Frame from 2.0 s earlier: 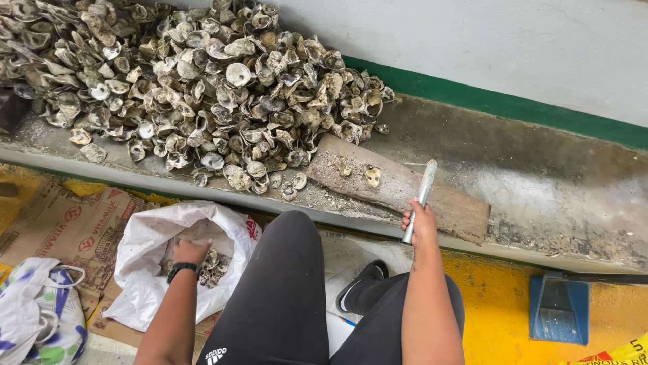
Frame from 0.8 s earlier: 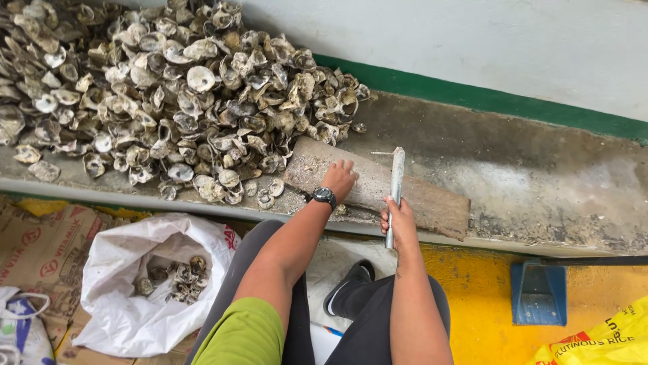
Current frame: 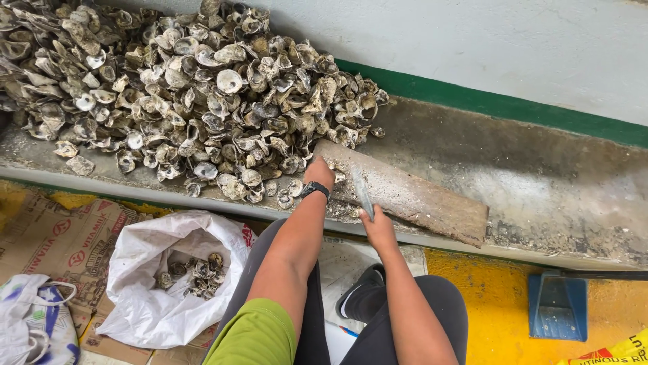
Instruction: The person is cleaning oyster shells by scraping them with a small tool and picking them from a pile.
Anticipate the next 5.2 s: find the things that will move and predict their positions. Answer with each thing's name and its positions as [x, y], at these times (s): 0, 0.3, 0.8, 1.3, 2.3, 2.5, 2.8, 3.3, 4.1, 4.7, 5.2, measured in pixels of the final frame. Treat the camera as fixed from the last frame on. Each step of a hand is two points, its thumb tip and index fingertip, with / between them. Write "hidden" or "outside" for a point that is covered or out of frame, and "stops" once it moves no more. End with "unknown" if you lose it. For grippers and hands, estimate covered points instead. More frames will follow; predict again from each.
metal pipe tool with nail spike: [364, 197] [378, 193] [362, 210] [368, 204] [395, 195] [384, 197] [361, 197] [358, 201] [405, 183] [422, 203] [421, 204]
yellowish oyster shell: [338, 176] [338, 177] [341, 178] [344, 173] [351, 157] [343, 166] [339, 174] [339, 176] [343, 165] hidden hidden
left hand: [327, 169]/[322, 165] [326, 169]/[323, 164] [339, 178]/[334, 170] [339, 174]/[340, 164] [349, 154]/[347, 151] [338, 165]/[331, 159] [332, 173]/[324, 168] [331, 173]/[328, 169] [340, 168]/[335, 157] [210, 252]/[198, 241] [256, 184]/[240, 171]
right hand: [360, 210]/[368, 210] [368, 207]/[372, 205] [353, 213]/[357, 219] [359, 212]/[363, 216] [387, 200]/[387, 203] [377, 202]/[376, 205] [357, 211]/[364, 215] [357, 218]/[366, 216] [397, 199]/[402, 205] [423, 200]/[410, 205] [421, 200]/[409, 206]

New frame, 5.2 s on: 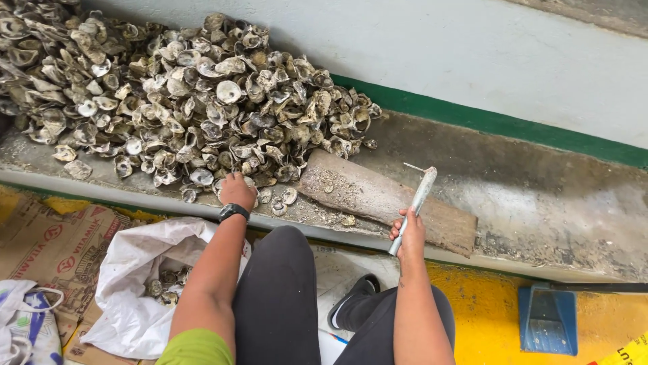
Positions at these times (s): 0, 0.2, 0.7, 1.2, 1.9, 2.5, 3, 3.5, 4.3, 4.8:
metal pipe tool with nail spike: [413, 211] [409, 210] [403, 204] [402, 201] [396, 201] [396, 200] [390, 200] [393, 212] [389, 208] [368, 209]
pale rounded oyster shell: [231, 187] [246, 173] [377, 169] [382, 196] [384, 203] [381, 204] [365, 191] [349, 182] [341, 201] [342, 195]
left hand: [254, 188]/[239, 175] [252, 174]/[240, 169] [377, 180]/[374, 164] [379, 201]/[377, 186] [380, 210]/[381, 201] [380, 210]/[381, 203] [361, 186]/[365, 186] [340, 183]/[342, 182] [339, 200]/[338, 195] [333, 189]/[331, 186]
right hand: [413, 208]/[402, 213] [410, 207]/[398, 213] [400, 203]/[386, 201] [388, 204]/[387, 208] [394, 201]/[387, 206] [386, 204]/[385, 207] [379, 209]/[378, 204] [380, 214]/[384, 209] [379, 217]/[381, 210] [362, 224]/[370, 223]

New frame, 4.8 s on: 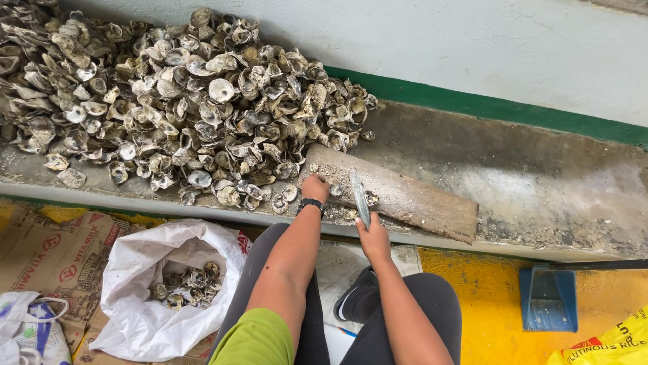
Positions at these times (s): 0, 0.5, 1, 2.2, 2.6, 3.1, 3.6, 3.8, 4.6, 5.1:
metal pipe tool with nail spike: [361, 203] [361, 204] [358, 206] [351, 207] [365, 219] [389, 203] [387, 204] [379, 207] [357, 206] [354, 206]
pale rounded oyster shell: [335, 190] [334, 185] [332, 184] [332, 182] [332, 180] [331, 159] [339, 170] [335, 181] stops
left hand: [326, 183]/[323, 181] [326, 184]/[321, 180] [325, 185]/[319, 183] [332, 185]/[326, 182] [334, 183]/[328, 178] [329, 166]/[327, 167] [334, 173]/[332, 169] [331, 181]/[331, 177] [327, 179]/[320, 182] [327, 181]/[320, 185]
right hand: [357, 219]/[365, 217] [355, 216]/[364, 219] [352, 224]/[359, 229] [350, 226]/[361, 223] [357, 216]/[357, 226] [377, 208]/[378, 214] [377, 209]/[377, 215] [371, 213]/[373, 219] [353, 220]/[361, 223] [353, 226]/[358, 232]

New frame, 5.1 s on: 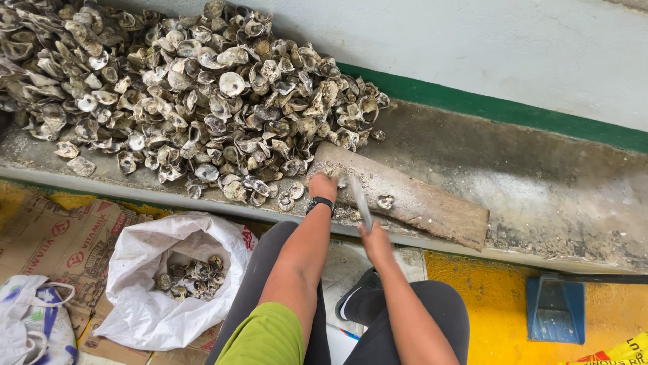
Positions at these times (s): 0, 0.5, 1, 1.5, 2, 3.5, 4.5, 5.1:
metal pipe tool with nail spike: [361, 205] [353, 206] [365, 203] [438, 211] [438, 212] [370, 198] [371, 218] [411, 206]
pale rounded oyster shell: [341, 181] [338, 182] [338, 178] [319, 151] hidden hidden hidden hidden
small dark oyster shell: [385, 201] [385, 201] [385, 201] [385, 201] [385, 201] [341, 183] [340, 181] hidden
left hand: [335, 178]/[328, 182] [338, 182]/[331, 181] [335, 177]/[329, 178] [316, 163]/[314, 164] [221, 241]/[208, 235] [331, 177]/[327, 173] [335, 181]/[333, 178] [301, 185]/[297, 187]
right hand: [360, 225]/[364, 231] [352, 224]/[365, 223] [359, 217]/[370, 220] [432, 207]/[424, 214] [433, 207]/[424, 214] [363, 214]/[366, 216] [365, 214]/[363, 224] [399, 208]/[400, 214]

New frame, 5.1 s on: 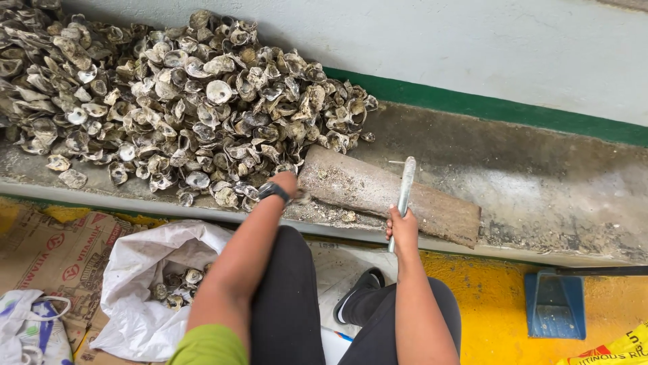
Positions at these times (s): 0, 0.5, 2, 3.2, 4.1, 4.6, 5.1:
metal pipe tool with nail spike: [402, 203] [393, 201] [434, 228] [378, 218] [356, 206] [383, 211] [374, 211]
gray-brown oyster shell: hidden hidden [340, 171] [333, 180] [335, 187] [289, 188] hidden
left hand: [295, 186]/[291, 189] [265, 179]/[266, 176] [338, 164]/[334, 163] [333, 186]/[335, 179] [329, 185]/[326, 180] [290, 185]/[285, 182] [221, 240]/[222, 236]
right hand: [391, 205]/[392, 211] [382, 204]/[383, 210] [418, 222]/[432, 235] [370, 225]/[375, 230] [353, 221]/[362, 225] [377, 211]/[376, 220] [367, 212]/[367, 218]

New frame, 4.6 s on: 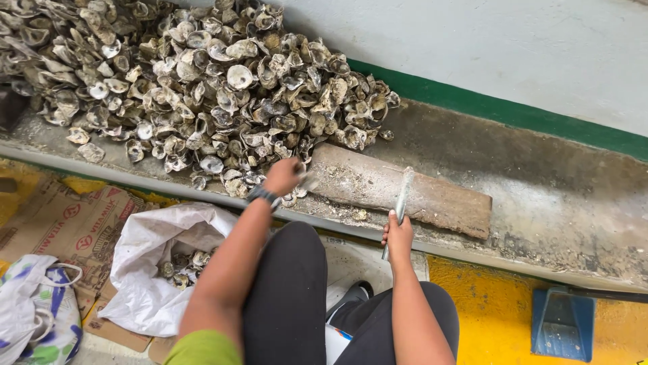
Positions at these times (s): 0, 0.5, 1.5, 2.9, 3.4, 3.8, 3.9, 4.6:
metal pipe tool with nail spike: [399, 211] [390, 210] [388, 209] [388, 208] [390, 200] [370, 205] [375, 207] [390, 203]
small gray-white oyster shell: [289, 199] [289, 199] [285, 169] [347, 180] [348, 182] [350, 181] [350, 181] [350, 171]
left hand: [307, 177]/[302, 173] [234, 225]/[236, 221] [278, 172]/[275, 170] [342, 178]/[341, 179] [341, 179]/[337, 178] [345, 180]/[339, 178] [348, 181]/[339, 179] [348, 173]/[346, 169]
right hand: [392, 211]/[390, 220] [382, 210]/[381, 217] [381, 210]/[381, 217] [380, 216]/[383, 224] [380, 212]/[385, 215] [367, 220]/[378, 222] [368, 220]/[377, 220] [381, 211]/[383, 218]

